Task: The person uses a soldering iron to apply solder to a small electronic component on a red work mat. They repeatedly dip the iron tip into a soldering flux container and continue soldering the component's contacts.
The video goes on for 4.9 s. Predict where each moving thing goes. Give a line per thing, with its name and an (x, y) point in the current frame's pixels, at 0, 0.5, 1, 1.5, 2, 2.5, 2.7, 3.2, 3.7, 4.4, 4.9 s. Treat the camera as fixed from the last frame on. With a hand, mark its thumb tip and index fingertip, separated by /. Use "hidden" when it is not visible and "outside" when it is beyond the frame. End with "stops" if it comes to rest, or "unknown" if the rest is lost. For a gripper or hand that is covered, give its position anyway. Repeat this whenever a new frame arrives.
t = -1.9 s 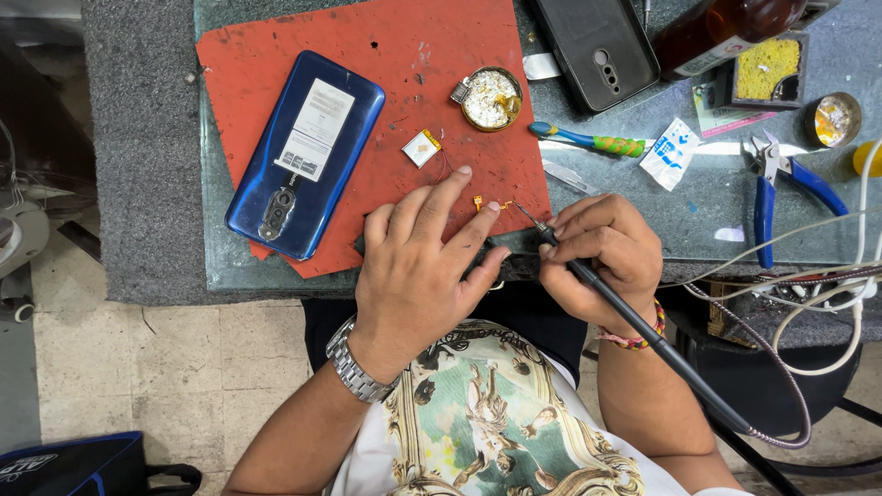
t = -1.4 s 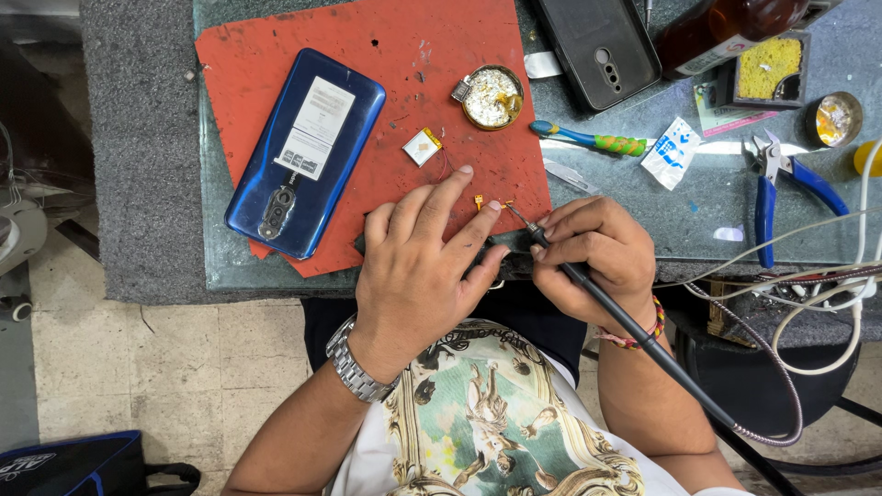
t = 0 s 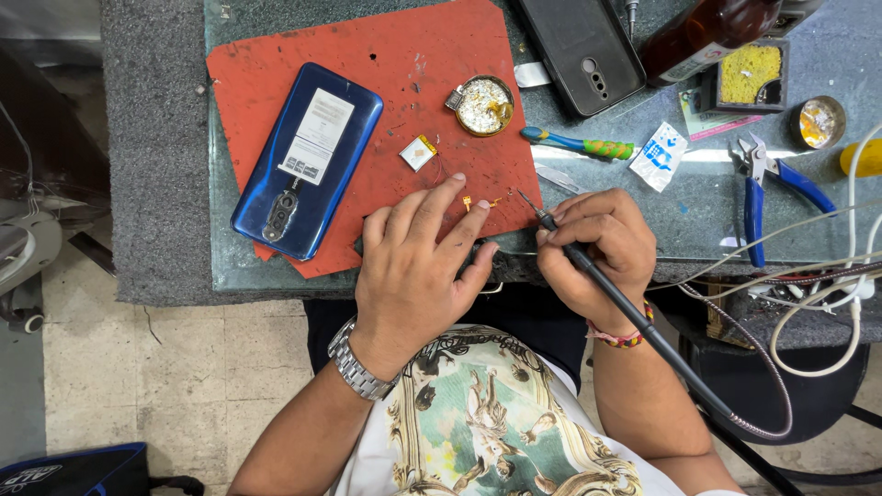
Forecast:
black soldering iron: (627, 307) (637, 317) (618, 299) (618, 290) (605, 273) (557, 275) (554, 276) (564, 267) (569, 269) (639, 266) (637, 273)
small orange flex cable component: (482, 204) (482, 214) (475, 199) (478, 196) (481, 193) (489, 227) (488, 227) (493, 215) (490, 202) (490, 201) (486, 207)
left hand: (490, 249)/(482, 207) (475, 239)/(464, 206) (469, 223)/(464, 206) (479, 246)/(481, 207) (479, 253)/(479, 217) (478, 260)/(481, 232) (477, 257)/(477, 229) (474, 247)/(475, 213) (483, 252)/(484, 200) (482, 250)/(477, 200) (479, 258)/(475, 205)
right hand: (544, 231)/(558, 235) (547, 237)/(564, 242) (537, 225)/(555, 224) (521, 225)/(544, 217) (560, 212)/(560, 202) (515, 226)/(533, 220) (508, 226)/(533, 222) (514, 218)/(550, 202) (517, 212)/(544, 200) (530, 222)/(536, 209) (520, 230)/(518, 217)

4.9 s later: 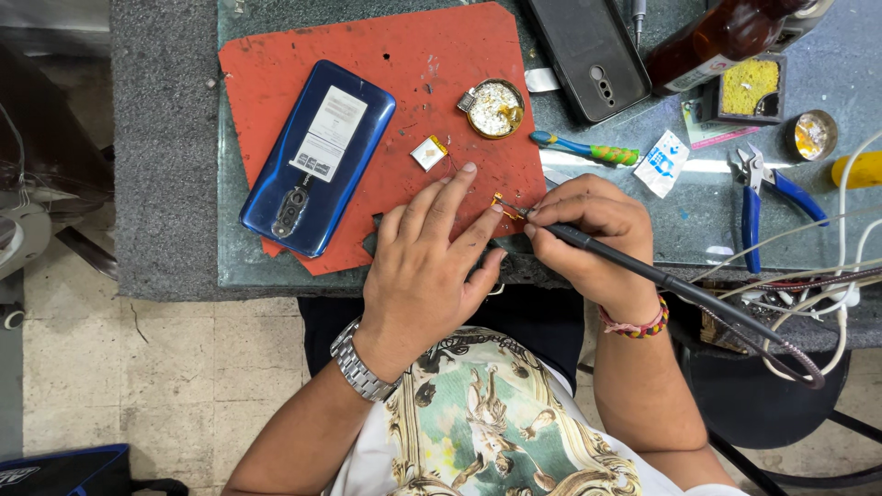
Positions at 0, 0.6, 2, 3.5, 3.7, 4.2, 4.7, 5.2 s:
black soldering iron: (644, 271) (641, 270) (641, 273) (655, 290) (663, 264) (663, 248) (658, 263) (624, 289)
left hand: (498, 256)/(496, 207) (497, 255)/(494, 209) (504, 255)/(499, 209) outside/(581, 465) outside/(603, 471) (637, 484)/(615, 449) (619, 476)/(591, 449) (560, 351)/(550, 337)
right hand: (536, 231)/(536, 219) (532, 230)/(533, 218) (538, 230)/(539, 218) (554, 244)/(565, 233) (563, 231)/(572, 222) (561, 217)/(568, 207) (560, 227)/(575, 218) (536, 241)/(544, 237)

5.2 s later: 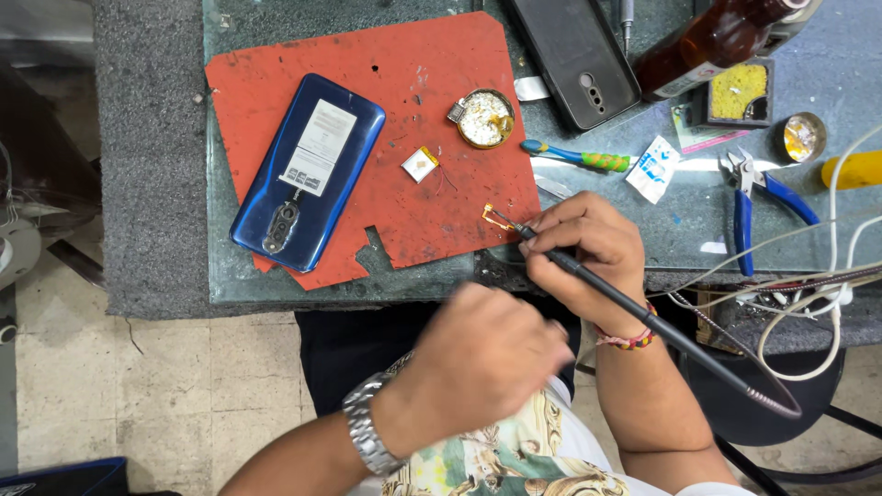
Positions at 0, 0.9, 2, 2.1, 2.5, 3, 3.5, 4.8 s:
black soldering iron: (620, 299) (607, 291) (610, 300) (613, 295) (606, 298) (601, 298) (601, 298) (626, 272)
left hand: (557, 365)/(546, 351) (490, 240)/(481, 205) (488, 248)/(479, 213) stops
right hand: (529, 251)/(537, 247) (521, 247)/(525, 238) (522, 251)/(527, 247) (523, 248)/(532, 243) (520, 251)/(527, 244) (517, 249)/(523, 245) (517, 250)/(524, 246) (547, 217)/(554, 207)

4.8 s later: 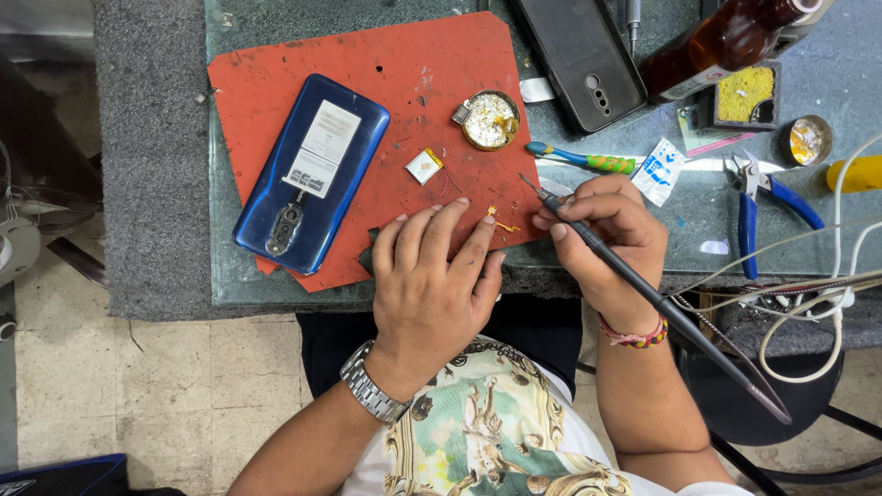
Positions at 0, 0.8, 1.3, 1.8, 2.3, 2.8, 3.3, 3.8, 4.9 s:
black soldering iron: (637, 282) (604, 237) (590, 241) (585, 241) (582, 238) (578, 238) (572, 238) (570, 239) (597, 308)
right hand: (556, 225)/(564, 215) (531, 177)/(544, 169) (532, 184)/(540, 179) (530, 185)/(537, 181) (530, 187)/(532, 180) (519, 186)/(528, 178) (517, 191)/(520, 181) (514, 193)/(522, 183) (527, 260)/(539, 254)

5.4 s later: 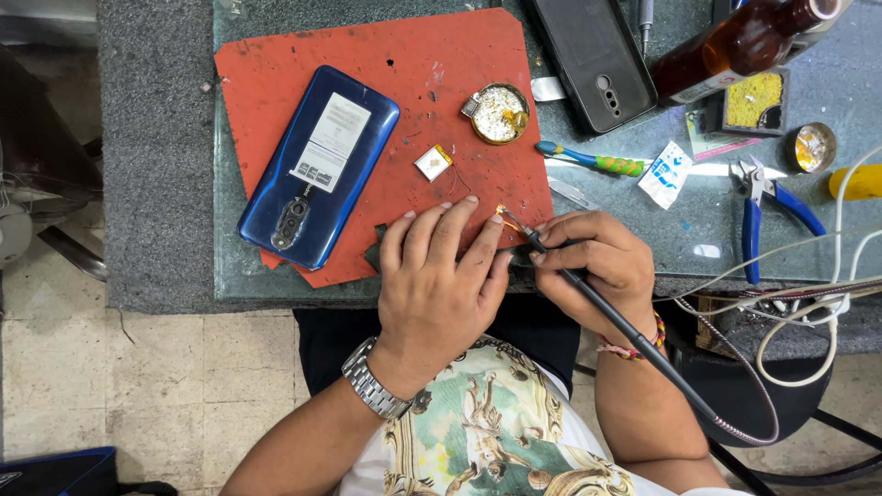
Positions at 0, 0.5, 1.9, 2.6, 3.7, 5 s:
black soldering iron: (609, 313) (617, 322) (628, 327) (618, 313) (642, 302) (610, 223)
small orange flex cable component: (507, 223) (510, 230) (511, 227) (512, 227) (513, 229) (521, 237)
left hand: (505, 257)/(496, 219) (508, 266)/(498, 228) (509, 266)/(499, 228) (507, 265)/(502, 229) (518, 288)/(522, 230) (520, 304)/(531, 243)
right hand: (534, 265)/(543, 258) (538, 273)/(547, 266) (542, 269)/(555, 269) (558, 242)/(573, 238) (585, 231)/(589, 221) (528, 155)/(542, 147)

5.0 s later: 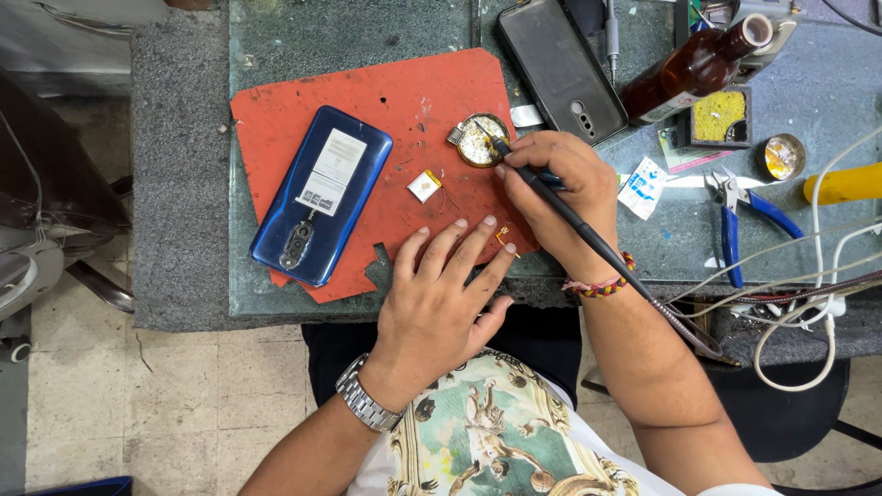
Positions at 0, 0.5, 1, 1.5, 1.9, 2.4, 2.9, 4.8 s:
black soldering iron: (579, 225) (576, 225) (626, 285) (630, 294) (626, 290) (626, 290) (627, 293) (628, 299)
left hand: (506, 302)/(511, 245) (503, 294)/(501, 244) (506, 286)/(500, 227) (510, 272)/(501, 215) stops
right hand: (505, 170)/(515, 162) (503, 174)/(513, 164) (548, 240)/(558, 232) (544, 259)/(555, 255) stops

